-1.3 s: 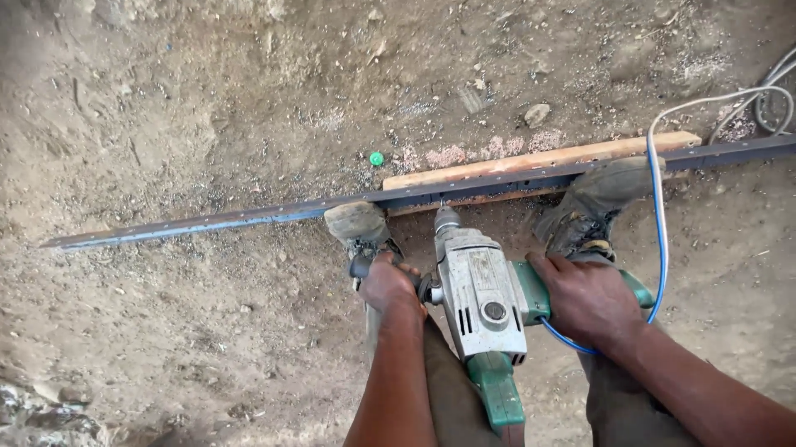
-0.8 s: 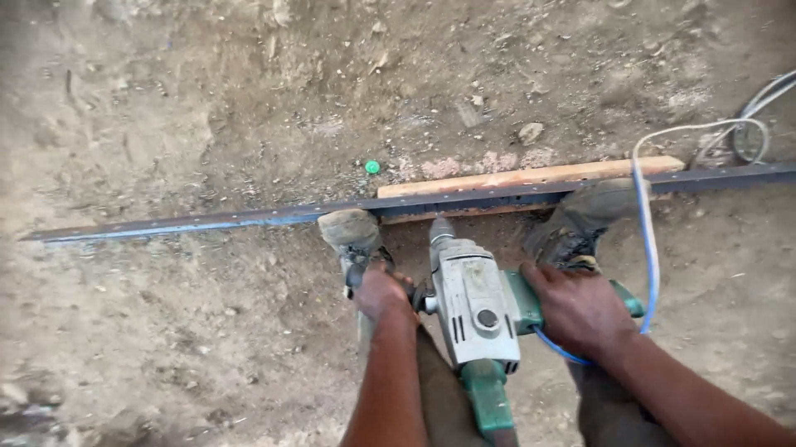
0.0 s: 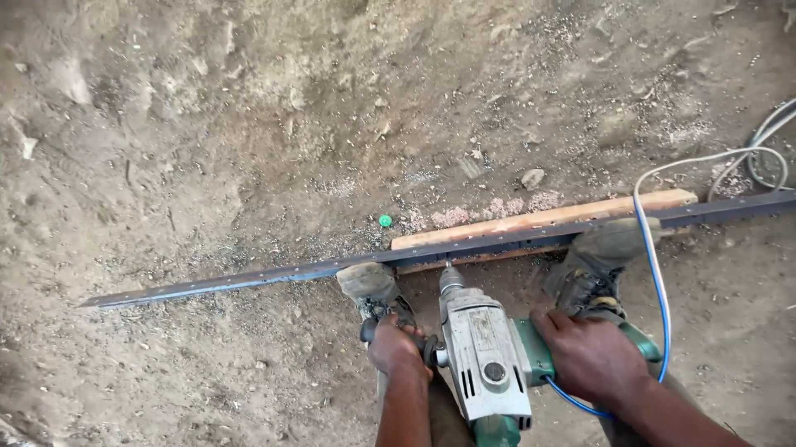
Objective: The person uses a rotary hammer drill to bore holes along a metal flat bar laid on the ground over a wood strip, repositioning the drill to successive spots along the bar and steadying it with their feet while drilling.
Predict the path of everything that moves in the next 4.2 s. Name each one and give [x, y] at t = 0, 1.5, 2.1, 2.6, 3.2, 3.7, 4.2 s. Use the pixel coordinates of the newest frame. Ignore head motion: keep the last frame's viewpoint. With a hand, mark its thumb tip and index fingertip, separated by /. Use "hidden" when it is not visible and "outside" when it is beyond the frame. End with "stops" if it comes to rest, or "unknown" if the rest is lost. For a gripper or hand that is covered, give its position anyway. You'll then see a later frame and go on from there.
green and silver corded drill: [483, 358] [468, 343] [477, 340] [483, 402] [463, 368] [470, 353] [459, 351]
left hand: [392, 320]/[397, 313] [391, 328]/[394, 318] [401, 313]/[401, 317] [391, 330]/[387, 332] [386, 321]/[384, 325] [390, 311]/[386, 316] [381, 302]/[379, 309]
right hand: [554, 340]/[538, 314] [550, 342]/[527, 306] [557, 345]/[537, 322] [557, 393]/[537, 351] [532, 376]/[513, 337] [531, 362]/[515, 325] [528, 357]/[512, 327]

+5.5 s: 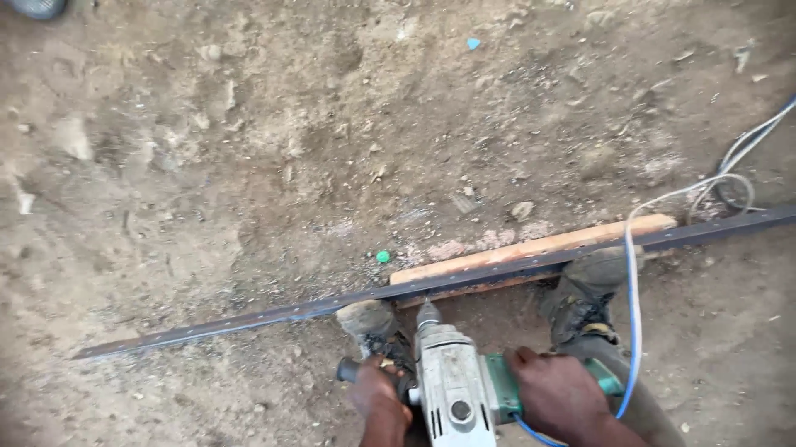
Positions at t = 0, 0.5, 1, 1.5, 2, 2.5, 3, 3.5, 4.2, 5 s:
green and silver corded drill: [454, 390] [447, 389] [450, 383] [459, 357] [470, 426] [419, 433] [396, 414] [388, 403] [386, 415] [376, 405]
left hand: [387, 346]/[385, 353] [386, 348]/[382, 355] [381, 351]/[377, 359] [397, 344]/[396, 341] [388, 390]/[380, 391] [344, 405]/[323, 409] [317, 387]/[304, 389] [306, 385]/[302, 389] [316, 390]/[318, 389] [308, 378]/[297, 383]
right hand: [534, 385]/[523, 371] [532, 387]/[524, 378] [530, 381]/[526, 378] [520, 363]/[516, 356] [528, 425]/[515, 403] [511, 434]/[490, 398] [461, 415]/[443, 375] [454, 405]/[447, 388] [456, 410]/[446, 387] [432, 410]/[439, 395]

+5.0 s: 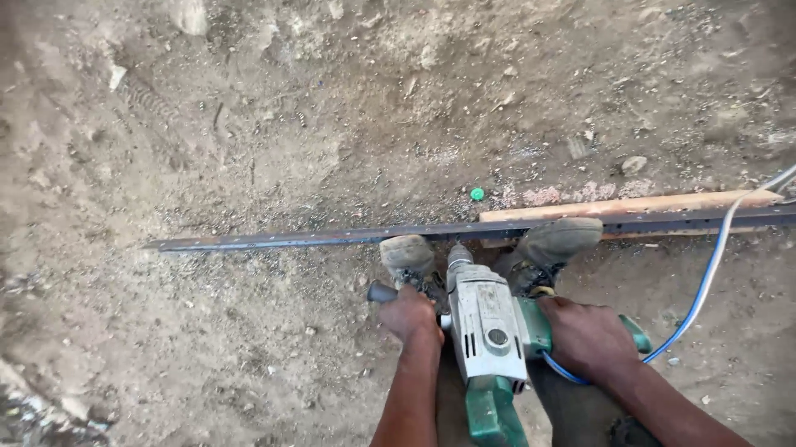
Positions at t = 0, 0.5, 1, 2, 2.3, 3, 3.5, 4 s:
left hand: [412, 293]/[406, 296] [422, 324]/[416, 302] [419, 305]/[418, 305] [404, 298]/[403, 303] [407, 293]/[403, 304] [411, 297]/[404, 297] [410, 292]/[406, 295] [443, 320]/[423, 310]
right hand: [545, 334]/[549, 322] [542, 330]/[537, 319] [562, 327]/[554, 311] [557, 332]/[551, 307] [555, 330]/[551, 309] [551, 332]/[551, 311] [552, 327]/[552, 309] [564, 310]/[564, 309]

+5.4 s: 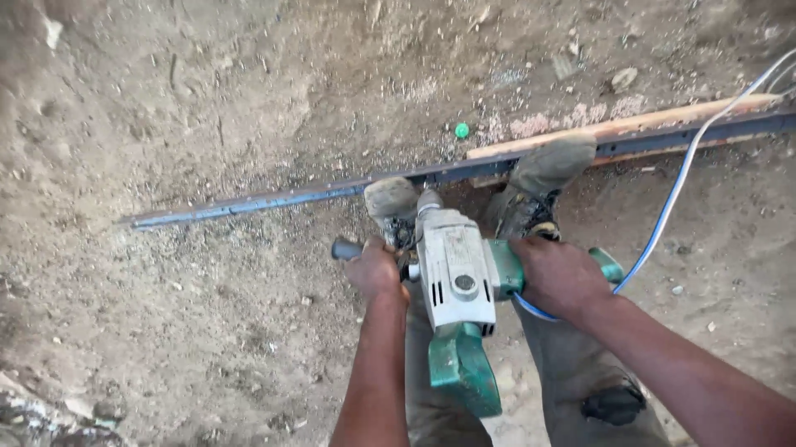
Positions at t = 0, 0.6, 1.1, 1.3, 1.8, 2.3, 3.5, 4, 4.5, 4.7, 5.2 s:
green and silver corded drill: [454, 272] [463, 271] [453, 262] [457, 261] [456, 258] [450, 260] [469, 255] [475, 289] [537, 362] [567, 377] [609, 439]
left hand: [382, 244]/[393, 253] [384, 247]/[394, 250] [380, 251]/[386, 257] [380, 252]/[385, 255] [380, 247]/[382, 254] [379, 244]/[388, 250] [397, 252]/[396, 253] [394, 264]/[391, 265] [435, 316]/[438, 333] [454, 336]/[453, 343] [486, 373]/[480, 376]
right hand: [539, 285]/[522, 265] [536, 266]/[522, 244] [540, 243]/[530, 233] [538, 242]/[527, 232] [536, 240]/[528, 227] [532, 235]/[526, 225] [518, 222]/[512, 213] [564, 287]/[543, 264] [686, 367]/[636, 320] [734, 389]/[670, 331] outside/[689, 378]

